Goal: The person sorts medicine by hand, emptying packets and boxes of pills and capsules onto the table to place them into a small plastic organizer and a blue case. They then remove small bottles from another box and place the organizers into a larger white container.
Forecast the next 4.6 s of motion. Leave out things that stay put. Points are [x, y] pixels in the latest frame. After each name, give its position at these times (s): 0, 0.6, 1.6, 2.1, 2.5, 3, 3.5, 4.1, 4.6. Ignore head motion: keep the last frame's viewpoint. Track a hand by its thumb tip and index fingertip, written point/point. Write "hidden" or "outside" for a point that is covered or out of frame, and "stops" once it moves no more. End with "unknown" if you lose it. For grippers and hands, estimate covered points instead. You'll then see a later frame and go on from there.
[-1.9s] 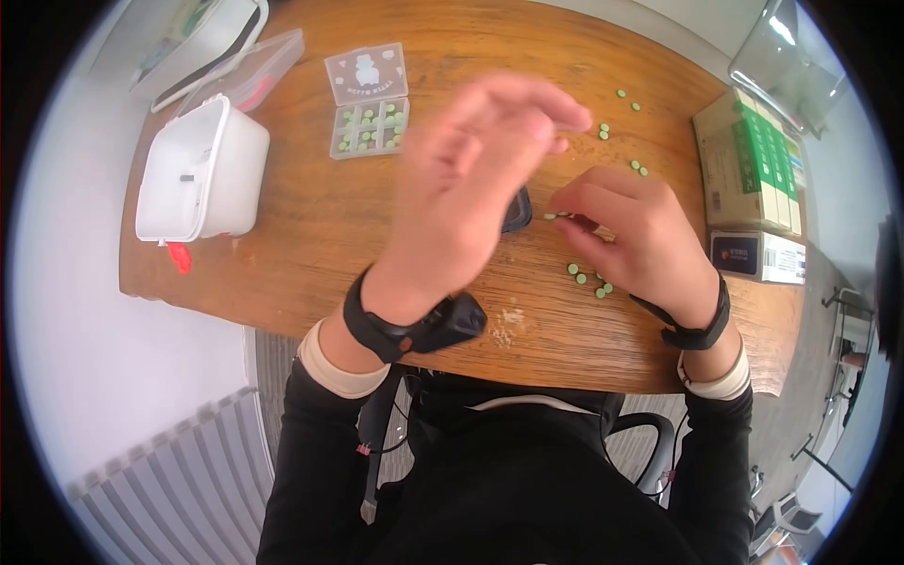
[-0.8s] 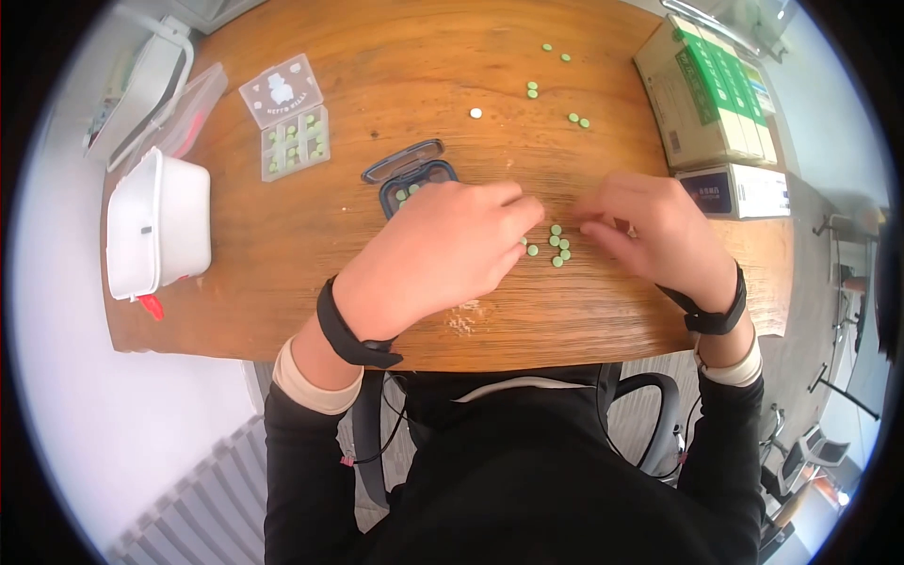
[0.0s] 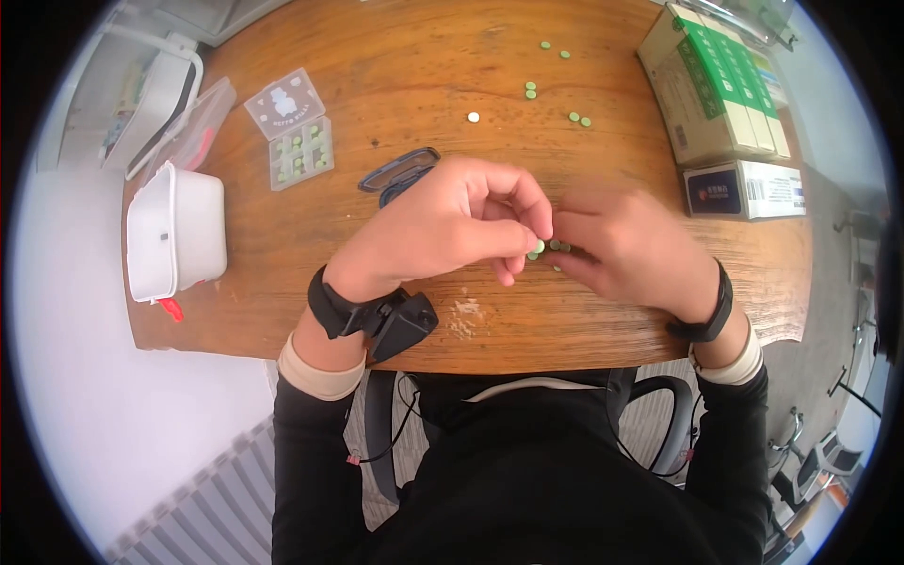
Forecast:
green round pill: [538, 246] [451, 384] [451, 384] [451, 384] hidden hidden hidden hidden hidden
green round pill: [533, 256] [533, 256] [533, 256] [533, 256] [533, 256] [533, 256] [533, 256] [533, 256] [522, 185]
green round pill: hidden [578, 239] hidden hidden hidden hidden hidden [492, 156] [508, 177]
left hand: [530, 231]/[539, 241] [519, 170]/[529, 174] [505, 138]/[564, 165] [509, 144]/[560, 169] [509, 147]/[559, 170] [509, 147]/[557, 171] [486, 130]/[553, 151] [440, 118]/[517, 108] [464, 125]/[545, 131]
right hand: [563, 258]/[562, 237] [499, 366]/[485, 353] [566, 238]/[550, 229] [560, 271]/[561, 257] [567, 265]/[562, 253] [570, 260]/[562, 245] [558, 195]/[549, 175] [563, 224]/[564, 206] [570, 172]/[567, 152]

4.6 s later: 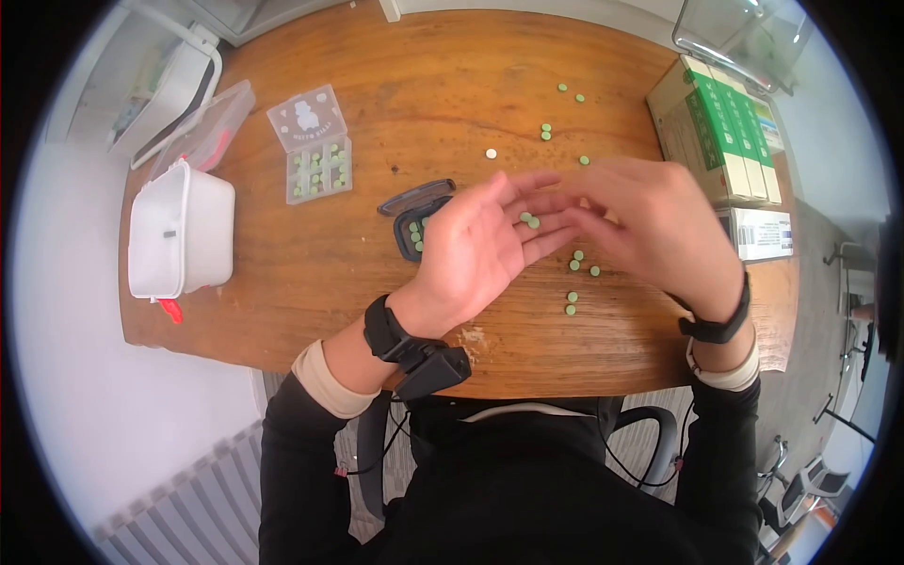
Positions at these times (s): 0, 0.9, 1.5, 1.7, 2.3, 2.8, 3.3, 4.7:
green round pill: [578, 256] [555, 225] hidden hidden hidden hidden hidden hidden
left hand: [491, 166]/[561, 175] [492, 167]/[562, 176] [464, 148]/[546, 149] [444, 145]/[531, 132] [377, 147]/[397, 156] [447, 164]/[455, 174] [545, 174]/[548, 149] [544, 191]/[567, 168]
right hand: [582, 218]/[582, 200] [573, 239]/[559, 214] [539, 243]/[522, 224] [528, 230]/[517, 214] [459, 228]/[445, 219] [600, 140]/[594, 133] [605, 163]/[606, 165] [633, 162]/[631, 157]

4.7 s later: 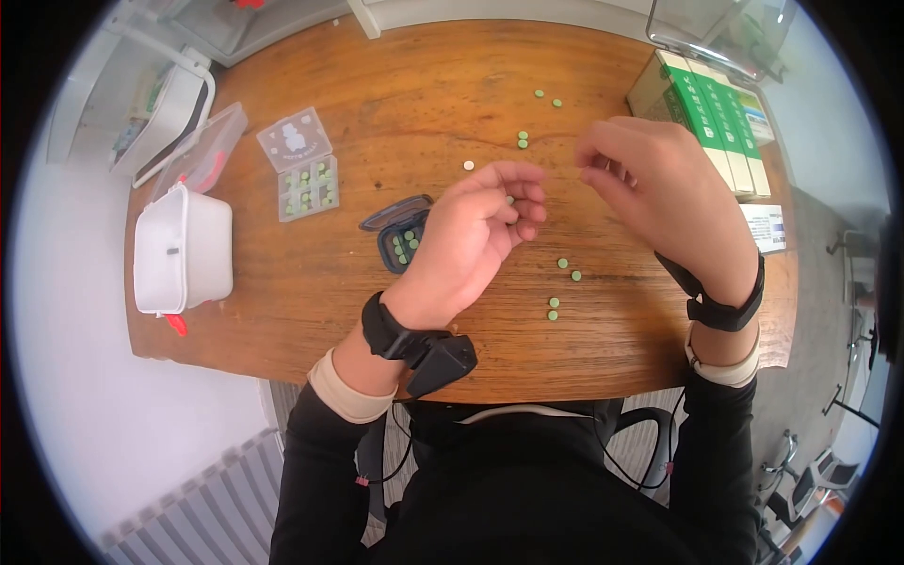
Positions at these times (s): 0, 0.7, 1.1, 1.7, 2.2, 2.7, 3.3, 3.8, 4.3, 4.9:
green round pill: [562, 263] hidden hidden [513, 210] hidden hidden hidden hidden [490, 214] hidden
left hand: [515, 200]/[538, 176] [510, 194]/[526, 198] [505, 184]/[531, 196] [500, 181]/[544, 190] [483, 170]/[535, 184] [490, 183]/[529, 187] [490, 197]/[523, 200] [478, 205]/[504, 195] [312, 197]/[332, 183] [300, 165]/[316, 161]
right hand: [600, 165]/[598, 161] [569, 274]/[571, 262] [568, 233]/[560, 226] [539, 235]/[537, 213] [533, 237]/[518, 221] [533, 232]/[515, 219] [524, 247]/[508, 238] [506, 210]/[493, 202] [489, 218]/[483, 206] [408, 266]/[383, 260]

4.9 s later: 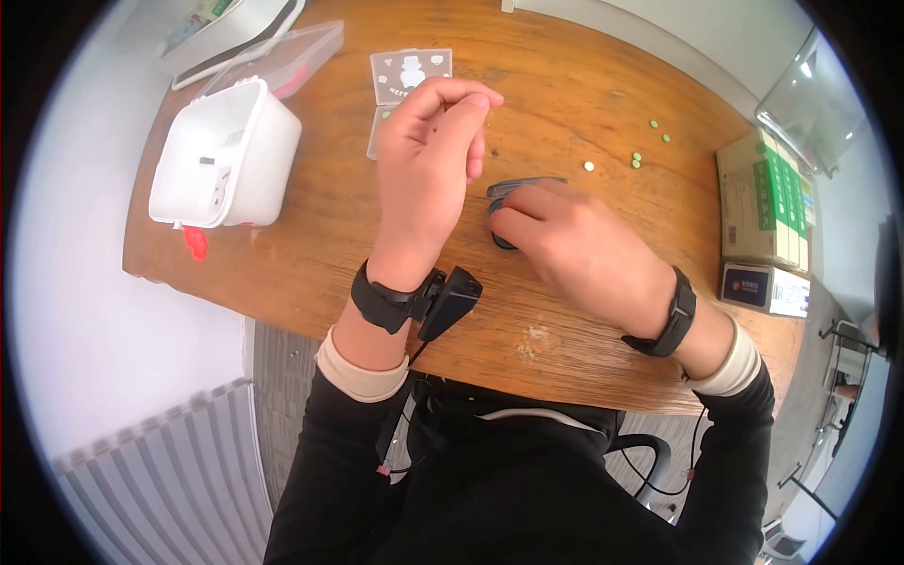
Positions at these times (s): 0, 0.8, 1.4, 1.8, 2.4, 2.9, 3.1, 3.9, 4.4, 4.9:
green round pill: hidden hidden [656, 292] [622, 265] [559, 222] hidden hidden hidden hidden hidden
left hand: [477, 98]/[496, 102] [493, 103]/[511, 111] [633, 303]/[638, 292] [624, 313]/[634, 304] [617, 306]/[635, 299] [608, 307]/[613, 300] [605, 284]/[605, 277] [536, 158]/[542, 151] [511, 136]/[516, 128] [512, 138]/[517, 130]
right hand: [534, 244]/[515, 231] [558, 227]/[546, 215] [667, 305]/[668, 292] [683, 277]/[686, 268] [568, 228]/[563, 221] [635, 210]/[627, 202] [650, 264]/[650, 257] [634, 309]/[634, 299] [605, 202]/[601, 194] [659, 159]/[653, 147]

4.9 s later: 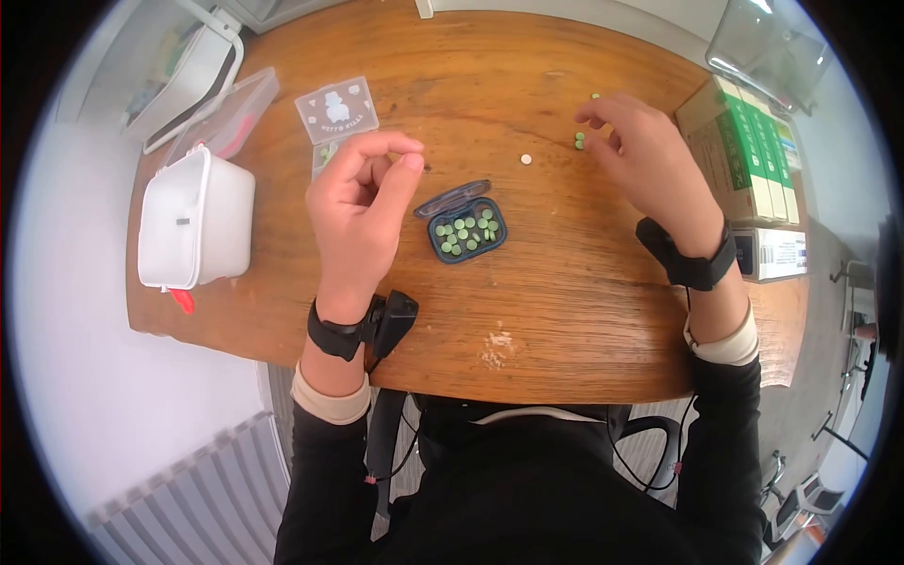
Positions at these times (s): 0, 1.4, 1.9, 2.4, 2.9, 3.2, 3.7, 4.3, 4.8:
green round pill: [595, 96] [595, 96] [595, 96] [595, 96] hidden hidden hidden [565, 189] hidden
green round pill: [613, 109] [613, 109] [613, 109] hidden hidden hidden [579, 182] [575, 205] hidden
green round pill: [579, 136] hidden [602, 184] [607, 198] [595, 194] [590, 198] [580, 206] [568, 215] hidden
green round pill: [579, 144] hidden hidden hidden [578, 213] [574, 209] [575, 204] [562, 214] hidden
left hand: [415, 158]/[418, 148] [587, 168]/[608, 177] [589, 182]/[606, 179] [602, 197]/[614, 194] [590, 191]/[606, 189] [577, 181]/[600, 181] [572, 170]/[598, 171] [568, 164]/[599, 167] [488, 135]/[534, 158]
right hand: [597, 135]/[590, 123] [614, 170]/[617, 167] [666, 128]/[666, 118] [612, 103]/[606, 94] [615, 103]/[609, 103] [616, 108]/[610, 108] [601, 129]/[593, 122] [601, 180]/[589, 173] [592, 139]/[591, 129]

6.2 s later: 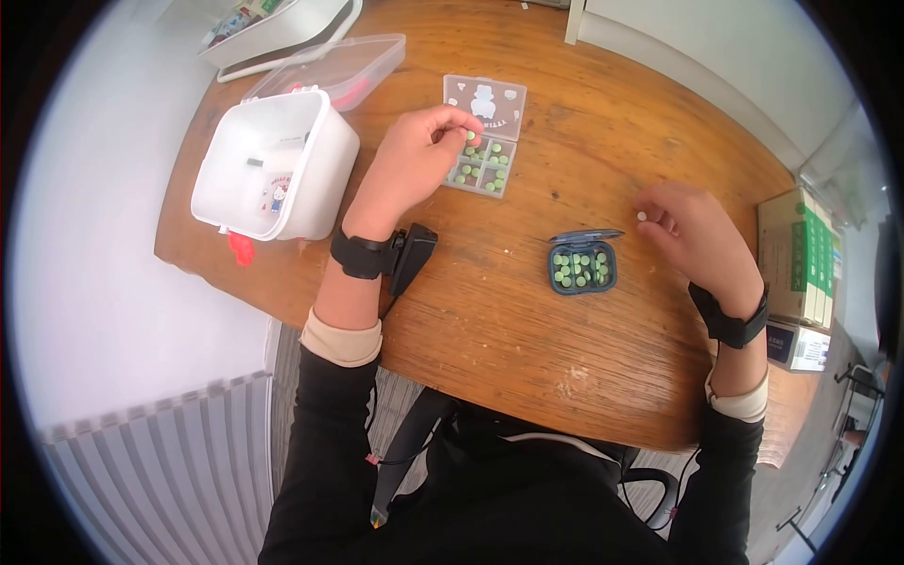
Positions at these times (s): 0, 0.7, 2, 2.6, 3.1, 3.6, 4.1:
left hand: [461, 133]/[478, 134] [439, 147]/[455, 149] [451, 121]/[468, 125] [500, 160]/[503, 164] [500, 186]/[498, 190] [500, 446]/[498, 438] [499, 433]/[493, 428]
right hand: [649, 226]/[647, 212] [654, 222]/[652, 219] [511, 120]/[507, 115] [677, 184]/[678, 183] [812, 196]/[806, 197] [808, 216]/[800, 211] [823, 253]/[823, 257]

